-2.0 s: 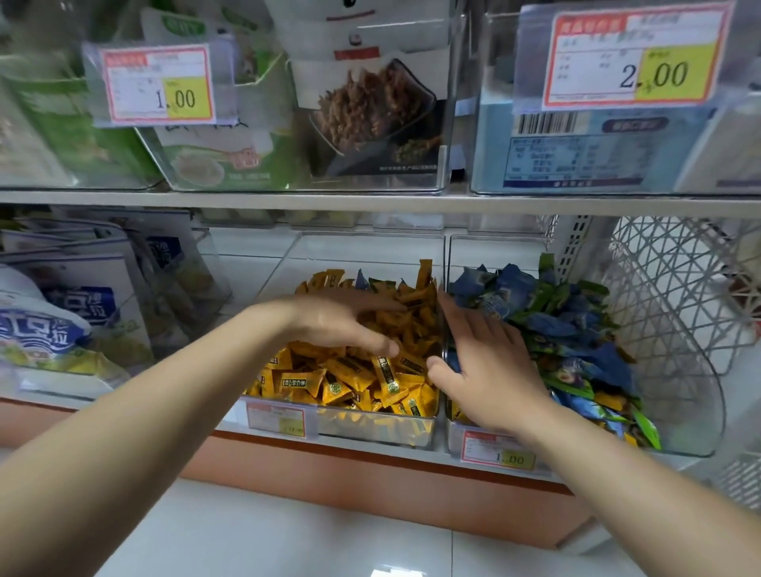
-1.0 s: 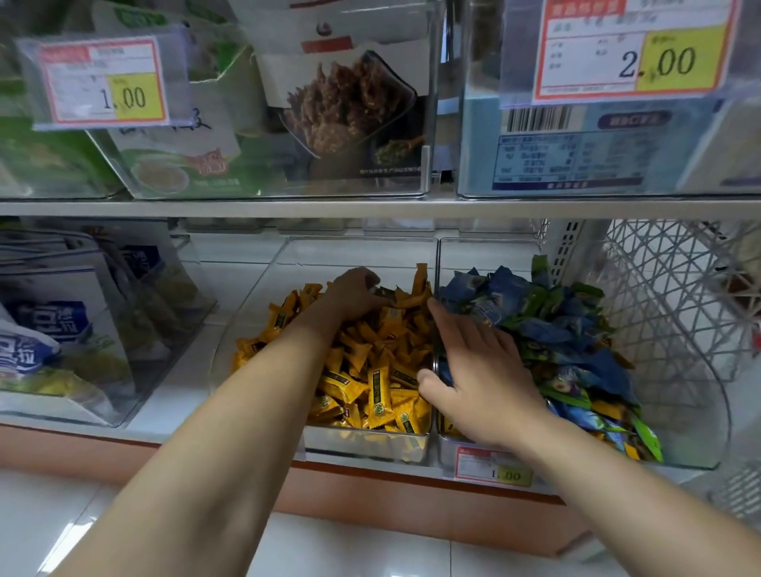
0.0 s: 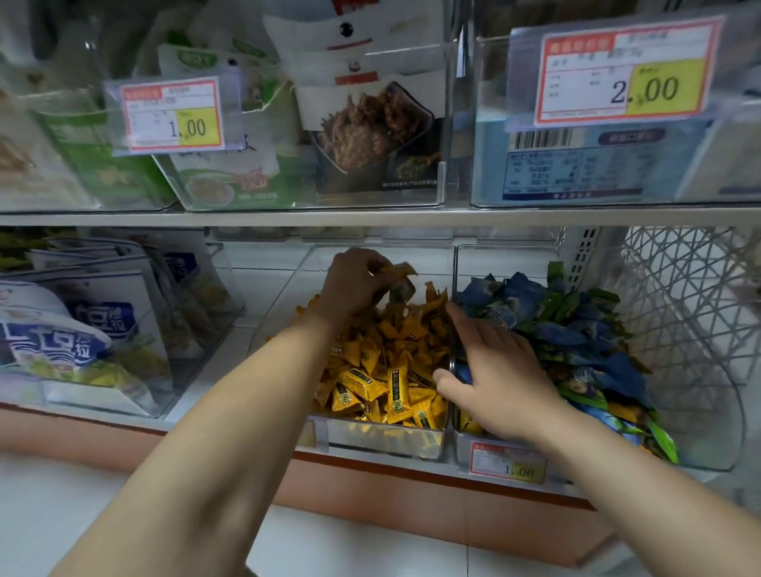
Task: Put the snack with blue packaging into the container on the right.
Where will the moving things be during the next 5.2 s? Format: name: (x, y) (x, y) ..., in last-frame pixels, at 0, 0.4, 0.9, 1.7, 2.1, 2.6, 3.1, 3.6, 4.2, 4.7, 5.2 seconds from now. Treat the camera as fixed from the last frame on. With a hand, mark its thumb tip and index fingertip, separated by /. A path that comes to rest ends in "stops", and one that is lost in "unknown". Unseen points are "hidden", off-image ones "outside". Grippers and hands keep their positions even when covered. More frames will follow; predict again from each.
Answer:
blue and green snack packet: (401, 288) (398, 289) (378, 291) hidden hidden hidden hidden hidden hidden hidden hidden
left hand: (396, 277)/(394, 273) (387, 271)/(387, 268) (350, 308)/(347, 286) (373, 297)/(369, 274) (389, 306)/(382, 297) (434, 320)/(424, 278) (412, 286)/(402, 282) (407, 306)/(399, 300) (426, 314)/(415, 289) (366, 361)/(351, 322) (332, 377)/(335, 338)
right hand: (434, 369)/(449, 298) (409, 320)/(428, 263) (392, 295)/(396, 294) (498, 320)/(502, 281) (479, 321)/(489, 275) (441, 294)/(444, 267) (467, 334)/(466, 300) (467, 338)/(466, 301) (436, 301)/(425, 285) (495, 336)/(497, 312) (323, 363)/(328, 311)

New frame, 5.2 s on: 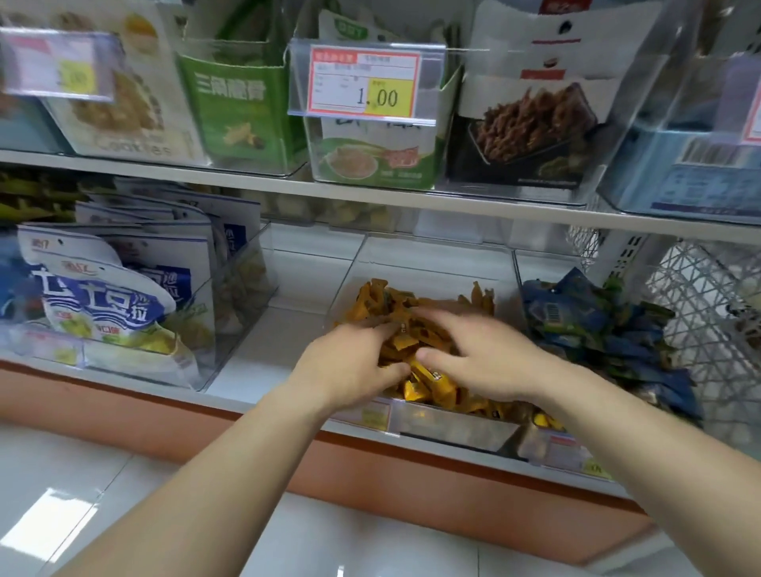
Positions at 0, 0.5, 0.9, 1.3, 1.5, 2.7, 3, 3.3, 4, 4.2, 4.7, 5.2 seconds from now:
blue and green snack packet: hidden hidden hidden hidden hidden hidden (446, 321) (431, 325) (510, 312) (507, 318) (506, 291) hidden
blue and green snack packet: hidden hidden hidden hidden hidden hidden hidden hidden (421, 334) (419, 335) (414, 313) (490, 315)
handful of yellow candy packets: hidden hidden hidden (412, 317) (415, 319) (413, 294) (412, 306) hidden hidden hidden hidden hidden
left hand: (411, 363)/(407, 326) (403, 366)/(397, 338) (406, 352)/(389, 329) (423, 357)/(400, 352) (418, 351)/(397, 346) (410, 284)/(408, 288) (418, 289)/(405, 276) (408, 345)/(396, 340) (432, 338)/(401, 351) (428, 340)/(429, 318) (414, 309)/(411, 293) (486, 322)/(462, 301)
right hand: (412, 347)/(407, 299) (425, 333)/(415, 295) (418, 326)/(425, 322) (417, 357)/(420, 299) (428, 367)/(422, 302) (434, 285)/(424, 264) (448, 283)/(435, 258) (433, 340)/(417, 320) (497, 321)/(496, 313) (491, 323)/(495, 317) (496, 302)/(495, 281) (507, 279)/(491, 290)

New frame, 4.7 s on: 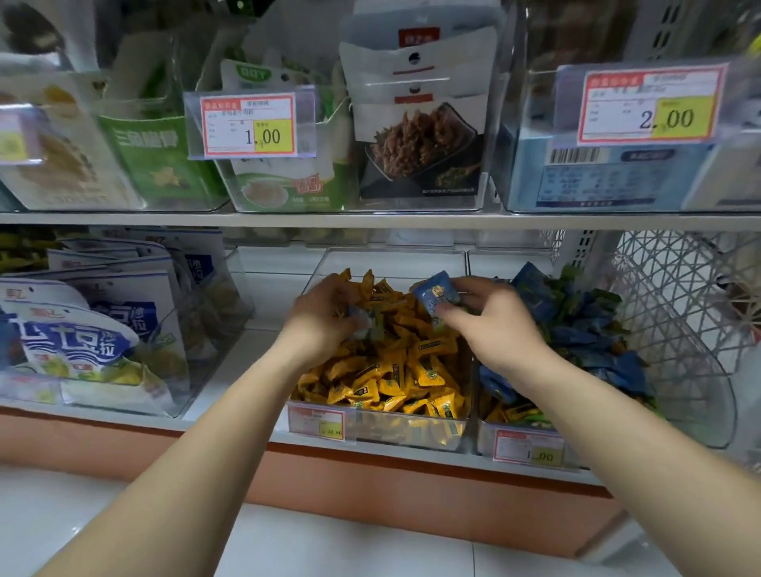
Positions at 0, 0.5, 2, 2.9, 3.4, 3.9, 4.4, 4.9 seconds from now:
blue and green snack packet: (364, 322) (419, 319) hidden hidden hidden hidden hidden hidden
blue and green snack packet: hidden hidden hidden (395, 340) (412, 301) (426, 311) hidden hidden
left hand: (364, 318)/(358, 304) (414, 326)/(392, 308) (369, 347)/(372, 323) (405, 351)/(406, 332) (403, 319)/(400, 284) (422, 315)/(412, 300) (350, 314)/(352, 305) (441, 373)/(415, 346)
right hand: (433, 304)/(431, 285) (430, 283)/(421, 294) (452, 338)/(442, 304) (450, 339)/(440, 315) (435, 310)/(426, 287) (429, 312)/(428, 307) (518, 293)/(516, 288) (451, 330)/(450, 288)

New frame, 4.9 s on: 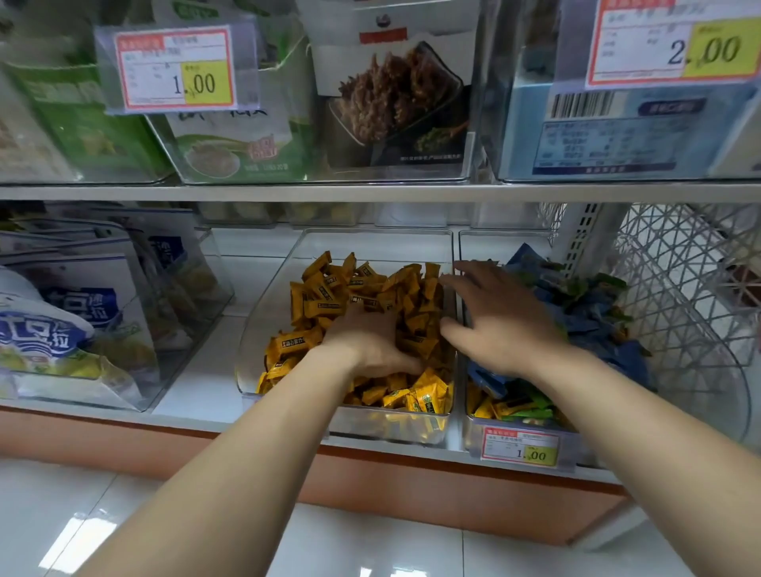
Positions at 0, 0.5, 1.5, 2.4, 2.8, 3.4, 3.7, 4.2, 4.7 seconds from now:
blue and green snack packet: hidden hidden hidden (385, 323) (389, 303) hidden hidden hidden hidden
left hand: (427, 365)/(402, 335) (426, 377)/(392, 353) (378, 303)/(369, 284) (390, 317)/(376, 313) (376, 296)/(386, 291) (274, 322)/(267, 293) (284, 352)/(262, 313) (264, 344)/(266, 320) (265, 345)/(271, 325)
right hand: (438, 318)/(438, 273) (439, 318)/(439, 275) (438, 320)/(433, 286) (403, 316)/(399, 303) (391, 303)/(388, 270) (513, 296)/(526, 316) (371, 319)/(365, 301) (313, 363)/(311, 321) (355, 299)/(350, 277)

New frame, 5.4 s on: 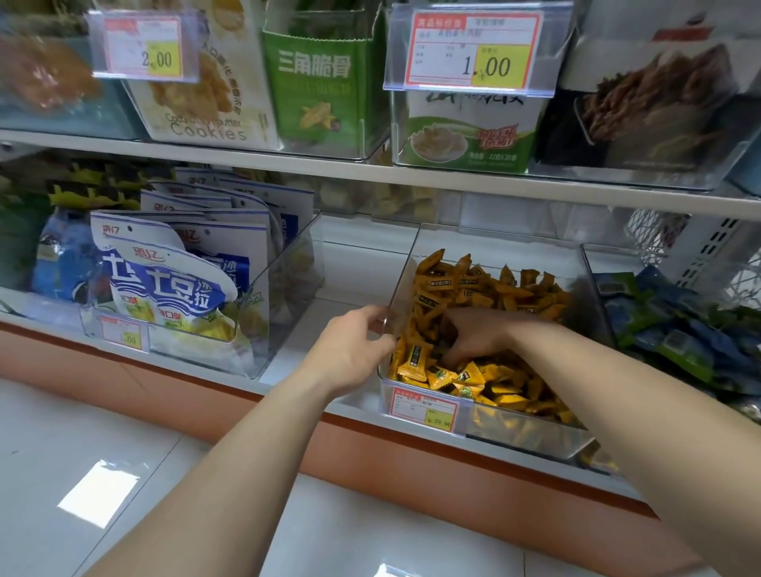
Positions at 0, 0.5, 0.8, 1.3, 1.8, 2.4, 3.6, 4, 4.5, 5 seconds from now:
blue and green snack packet: hidden hidden (448, 311) (471, 284) (646, 299) hidden hidden hidden hidden hidden
left hand: (392, 332)/(397, 310) (397, 331)/(399, 312) (406, 306)/(396, 271) (469, 282)/(454, 265) (560, 345)/(538, 317) (586, 414)/(570, 371) (547, 382)/(540, 337) (473, 325)/(462, 308) (544, 350)/(497, 352) (537, 384)/(512, 348)
right hand: (440, 364)/(438, 335) (436, 358)/(436, 349) (462, 311)/(451, 301) (505, 284)/(496, 262) (626, 298)/(613, 284) (574, 337)/(575, 288) (590, 342)/(581, 292) stops

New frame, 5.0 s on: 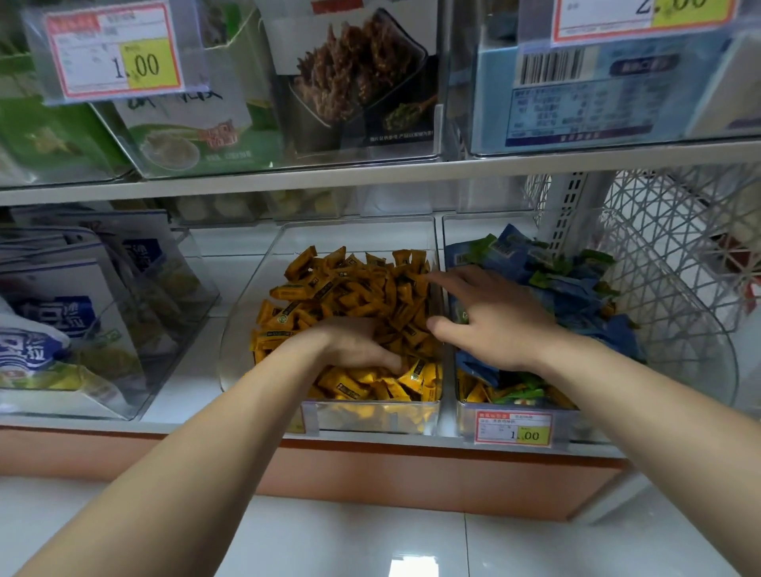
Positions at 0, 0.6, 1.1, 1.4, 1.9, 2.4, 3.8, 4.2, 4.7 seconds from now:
left hand: (408, 364)/(395, 331) (400, 298)/(415, 307) (406, 271)/(400, 260) (425, 295)/(400, 268) (420, 297)/(395, 312) (392, 262)/(398, 277) (237, 328)/(248, 317) stops
right hand: (427, 318)/(423, 269) (431, 318)/(428, 272) (434, 313)/(435, 260) (437, 312)/(437, 259) (435, 311)/(437, 260) (437, 312)/(437, 262) (307, 323)/(328, 306) (321, 290)/(323, 277) (291, 377)/(290, 374)

